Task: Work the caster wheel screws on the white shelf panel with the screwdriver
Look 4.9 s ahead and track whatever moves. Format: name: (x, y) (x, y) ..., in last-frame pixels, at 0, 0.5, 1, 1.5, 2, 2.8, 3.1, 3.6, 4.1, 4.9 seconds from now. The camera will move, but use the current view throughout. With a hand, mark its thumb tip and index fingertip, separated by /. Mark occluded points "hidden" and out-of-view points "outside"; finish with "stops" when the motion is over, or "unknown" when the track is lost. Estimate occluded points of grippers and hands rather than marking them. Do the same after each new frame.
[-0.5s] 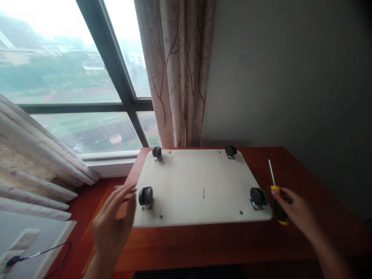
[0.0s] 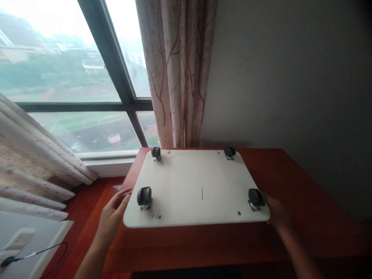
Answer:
yellow and black screwdriver: hidden hidden hidden hidden hidden hidden hidden hidden (252, 178) (227, 183)
left hand: (132, 196)/(131, 192) (136, 187)/(137, 187) (146, 176)/(147, 179) (137, 177)/(139, 174) (127, 185)/(129, 178) (143, 192)/(150, 182) (144, 188)/(149, 177) (138, 196)/(138, 188) (141, 196)/(140, 189) (144, 195)/(144, 188)
right hand: (265, 203)/(257, 200) (262, 196)/(259, 190) (248, 177)/(245, 181) (249, 178)/(248, 177) (263, 182)/(255, 175) (251, 181)/(240, 169) (254, 178)/(244, 166) (266, 207)/(260, 193) (252, 181)/(250, 176) (242, 184)/(239, 180)

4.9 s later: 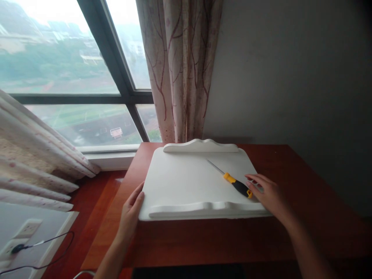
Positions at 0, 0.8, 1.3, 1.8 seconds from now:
white shelf panel with casters: (203, 178) (232, 163) (253, 161) (269, 165)
yellow and black screwdriver: (231, 180) (249, 160) (269, 163) (274, 160)
left hand: (144, 192)/(144, 184) (187, 178)/(185, 169) (207, 170)/(205, 163) (219, 174)/(218, 165)
right hand: (248, 181)/(244, 177) (260, 165)/(254, 159) (281, 170)/(275, 163) (283, 164)/(281, 160)

